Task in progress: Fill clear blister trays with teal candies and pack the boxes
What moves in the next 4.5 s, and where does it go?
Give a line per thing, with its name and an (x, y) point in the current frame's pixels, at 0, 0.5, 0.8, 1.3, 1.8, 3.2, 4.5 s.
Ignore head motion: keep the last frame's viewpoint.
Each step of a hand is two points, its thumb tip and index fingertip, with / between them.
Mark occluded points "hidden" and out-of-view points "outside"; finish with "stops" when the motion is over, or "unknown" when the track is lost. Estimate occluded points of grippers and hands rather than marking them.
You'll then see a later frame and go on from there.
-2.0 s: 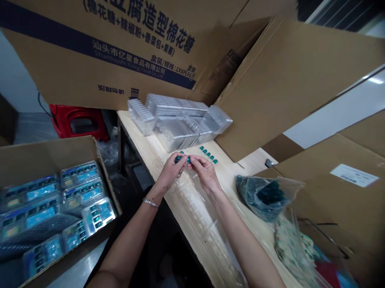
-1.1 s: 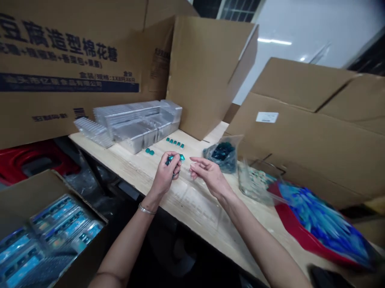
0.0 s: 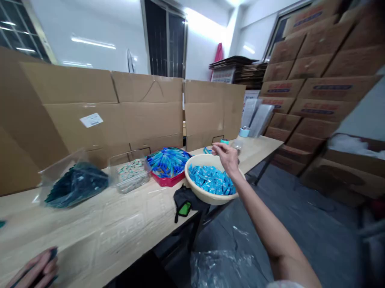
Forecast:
handful of teal candies: hidden hidden (68, 256) outside outside outside hidden
teal candy: hidden hidden hidden (62, 274) outside outside outside

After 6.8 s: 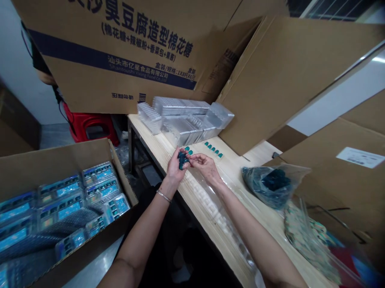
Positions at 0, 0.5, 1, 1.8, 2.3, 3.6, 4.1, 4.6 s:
handful of teal candies: (182, 159) (190, 158) (192, 159) (188, 159) (184, 158) (191, 163) stops
left hand: (180, 147)/(183, 150) (200, 156)/(199, 154) (200, 158)/(200, 157) (195, 158)/(195, 156) (192, 158)/(191, 156) (196, 153)/(199, 154) (204, 158)/(204, 155) (204, 159)/(202, 161)
right hand: (190, 161)/(191, 159) (205, 156)/(205, 153) (206, 156)/(202, 156) (207, 157)/(205, 158) (201, 159)/(196, 160) (202, 163)/(206, 155) (207, 162)/(209, 154) (205, 166)/(203, 161)

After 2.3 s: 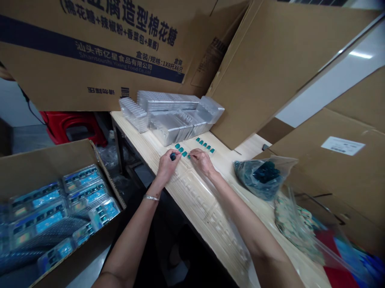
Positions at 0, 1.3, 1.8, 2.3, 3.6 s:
handful of teal candies: (173, 157) (180, 162) (182, 159) (182, 160) (177, 159)
left hand: (181, 156)/(181, 154) (184, 151)/(188, 151) (193, 156)/(193, 153) (193, 157)/(192, 159) (189, 156)/(190, 159)
right hand: (191, 156)/(187, 157) (191, 161)/(195, 152) (196, 160)/(198, 151) (195, 164)/(192, 159) (189, 158)/(185, 154)

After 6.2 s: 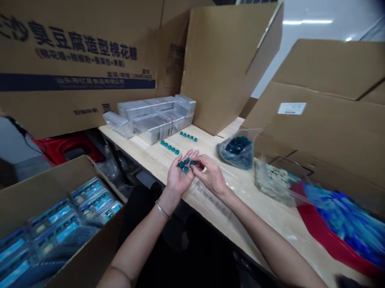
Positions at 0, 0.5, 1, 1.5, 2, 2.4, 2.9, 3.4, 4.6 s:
handful of teal candies: (183, 166) (172, 161) (151, 158) (141, 177) (142, 176) hidden hidden hidden hidden
teal candy: (193, 162) (178, 148) (177, 147) (159, 153) (146, 150) (144, 150) (143, 148) (140, 148) (143, 151)
left hand: (184, 155)/(191, 149) (172, 151)/(175, 149) (153, 152)/(154, 149) (143, 168)/(146, 164) (142, 165)/(145, 162) (142, 165)/(145, 162) (139, 163)/(142, 160) (139, 151)/(141, 151) (143, 155)/(144, 153)
right hand: (193, 166)/(191, 160) (180, 149)/(181, 145) (179, 147)/(179, 144) (161, 154)/(159, 152) (148, 150)/(144, 150) (146, 149)/(143, 151) (145, 148)/(143, 148) (143, 148)/(140, 148) (147, 151)/(141, 152)

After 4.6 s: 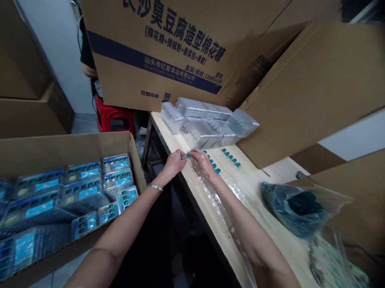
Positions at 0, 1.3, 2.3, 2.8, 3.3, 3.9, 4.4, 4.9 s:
handful of teal candies: hidden (175, 181) hidden hidden hidden hidden (169, 173) (175, 176)
teal candy: hidden (186, 170) (198, 179) (194, 178) (192, 180) (191, 161) stops
left hand: (185, 158)/(186, 156) (184, 167)/(187, 167) (200, 184)/(200, 175) (192, 178)/(196, 176) (191, 179)/(192, 178) (185, 172)/(188, 171) (171, 159)/(178, 160) (176, 163)/(183, 165)
right hand: (192, 157)/(185, 155) (189, 170)/(187, 167) (200, 182)/(196, 177) (201, 179)/(197, 182) (197, 182)/(198, 178) (193, 160)/(190, 160) (192, 164)/(189, 160) (185, 183)/(185, 175)

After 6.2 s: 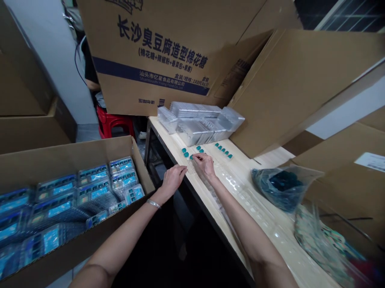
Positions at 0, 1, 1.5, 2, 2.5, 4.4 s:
teal candy: hidden (175, 171) (188, 169) (195, 174) (199, 165) (230, 178)
left hand: (187, 170)/(188, 168) (173, 158)/(182, 162) (183, 164)/(190, 164) (191, 174)/(190, 170) (190, 170)/(190, 166) (287, 194)/(284, 182)
right hand: (194, 157)/(191, 157) (189, 161)/(189, 159) (189, 172)/(188, 167) (196, 175)/(195, 172) (200, 166)/(198, 164) outside

